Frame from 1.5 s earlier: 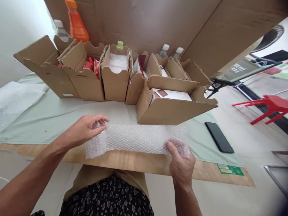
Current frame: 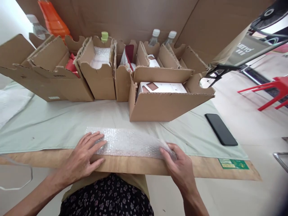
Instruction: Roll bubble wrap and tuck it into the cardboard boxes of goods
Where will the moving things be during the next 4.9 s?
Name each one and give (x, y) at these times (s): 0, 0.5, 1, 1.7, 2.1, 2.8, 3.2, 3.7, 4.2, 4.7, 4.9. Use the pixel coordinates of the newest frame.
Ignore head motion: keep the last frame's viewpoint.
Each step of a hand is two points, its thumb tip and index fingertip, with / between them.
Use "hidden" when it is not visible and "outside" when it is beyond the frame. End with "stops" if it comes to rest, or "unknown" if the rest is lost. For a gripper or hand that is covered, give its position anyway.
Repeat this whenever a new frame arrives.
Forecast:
long bubble wrap strip: (128, 142) (138, 165) (113, 141) (102, 128) (105, 126) (104, 131) (104, 133) (106, 132) (108, 131) (114, 141) (128, 157)
left hand: (101, 153)/(107, 142) (100, 149)/(110, 144) (93, 120)/(104, 118) (92, 147)/(93, 130) (91, 142)/(97, 134) (96, 147)/(100, 138) (95, 153)/(98, 144) (96, 144)/(96, 133) (100, 131)/(99, 122) (113, 146)/(116, 138) (121, 162)/(130, 156)
right hand: (162, 148)/(163, 151) (167, 171)/(177, 132) unknown

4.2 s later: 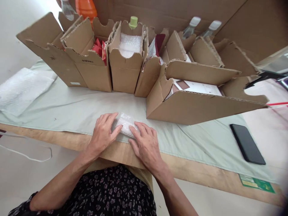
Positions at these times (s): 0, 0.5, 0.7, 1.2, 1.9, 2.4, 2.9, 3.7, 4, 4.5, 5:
long bubble wrap strip: (126, 125) (134, 138) (148, 157) (270, 69) (179, 81) (171, 91) (170, 93) (163, 96) (108, 116) (178, 140) (219, 142)
cardboard box with white carton: (196, 96) (196, 96) (196, 96) (196, 96) (196, 96) (196, 96) (196, 96) (206, 110) (151, 118) (234, 146) (270, 140)
left hand: (119, 124)/(118, 115) (133, 142)/(135, 134) (139, 159)/(148, 155) (145, 128)/(146, 124) (142, 132)/(148, 130) stops
right hand: (133, 136)/(130, 127) (140, 153)/(140, 141) (151, 164)/(149, 143) (283, 46)/(271, 48) (173, 78)/(175, 77) (173, 84)/(168, 83) (172, 79)/(171, 84) (212, 131)/(213, 124) (175, 144)/(184, 126) outside/(265, 141) unknown

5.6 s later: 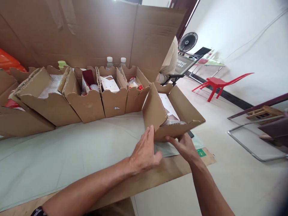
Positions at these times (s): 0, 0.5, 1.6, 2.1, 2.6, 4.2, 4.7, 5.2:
cardboard box with white carton: (170, 113) (159, 94) (152, 87) stops
cardboard box with snack bag: (135, 89) (135, 89) (133, 87) (180, 148) (149, 152) hidden hidden (84, 117)
left hand: (157, 153)/(152, 127) (132, 165)/(138, 150) (129, 157)/(134, 147) (119, 140)/(113, 118) (108, 165)/(100, 142) outside outside outside
right hand: (165, 134)/(168, 128) (158, 109)/(161, 105) (139, 95)/(137, 94) (221, 181)/(242, 166) (156, 171)/(158, 164) unknown

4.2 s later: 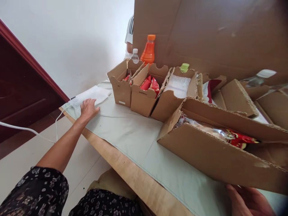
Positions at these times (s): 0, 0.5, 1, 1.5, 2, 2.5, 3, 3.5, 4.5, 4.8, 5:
wide bubble wrap sheet: (91, 97) (91, 100) (119, 125) (168, 196) (176, 193) (173, 187) (179, 212) outside (177, 194) (185, 198) (185, 198)
left hand: (99, 107)/(98, 101) (89, 105)/(92, 104) (117, 147)/(125, 143) outside (145, 177)/(142, 182) (145, 165)/(147, 151) (147, 164)/(150, 158) outside/(184, 215) (164, 202)/(170, 183) (161, 201)/(173, 187) (162, 207)/(166, 209)

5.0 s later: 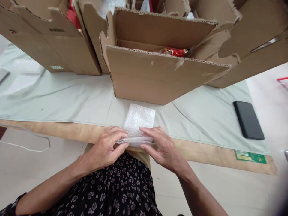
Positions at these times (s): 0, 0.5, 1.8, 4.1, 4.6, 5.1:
wide bubble wrap sheet: (139, 125) (138, 126) (138, 127) (147, 137) (88, 105) (52, 88)
left hand: (126, 140)/(129, 140) (128, 132)/(132, 126) (134, 133)/(134, 121) (137, 137)/(147, 108) (83, 96)/(81, 92) (48, 81)/(41, 79)
right hand: (142, 142)/(139, 126) (145, 141)/(148, 130) (143, 132)/(140, 124) (161, 133)/(150, 109) (251, 82)/(256, 66) unknown

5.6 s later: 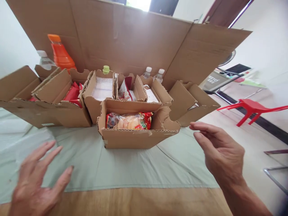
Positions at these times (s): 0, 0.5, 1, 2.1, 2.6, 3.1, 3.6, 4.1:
cardboard box with white carton: (191, 103) (191, 103) (192, 106) (214, 110) stops
cardboard box with snack bag: (134, 126) (133, 126) (126, 127) (148, 135) (194, 163) (206, 163) (198, 144) (188, 125)
wide bubble wrap sheet: (32, 150) (40, 146) stops
left hand: (69, 166)/(60, 147) (113, 143)/(106, 132) (111, 145)/(103, 138) (123, 170)/(118, 149) (149, 186)/(147, 157) (172, 159)/(164, 138) (181, 174)/(176, 144) (175, 170)/(174, 141)
right hand: (194, 132)/(193, 127) (180, 148)/(178, 139) (205, 117)/(197, 117) (169, 146)/(167, 139) (206, 193)/(208, 183) (199, 196)/(202, 189) (194, 177)/(195, 174) (181, 146)/(188, 139)

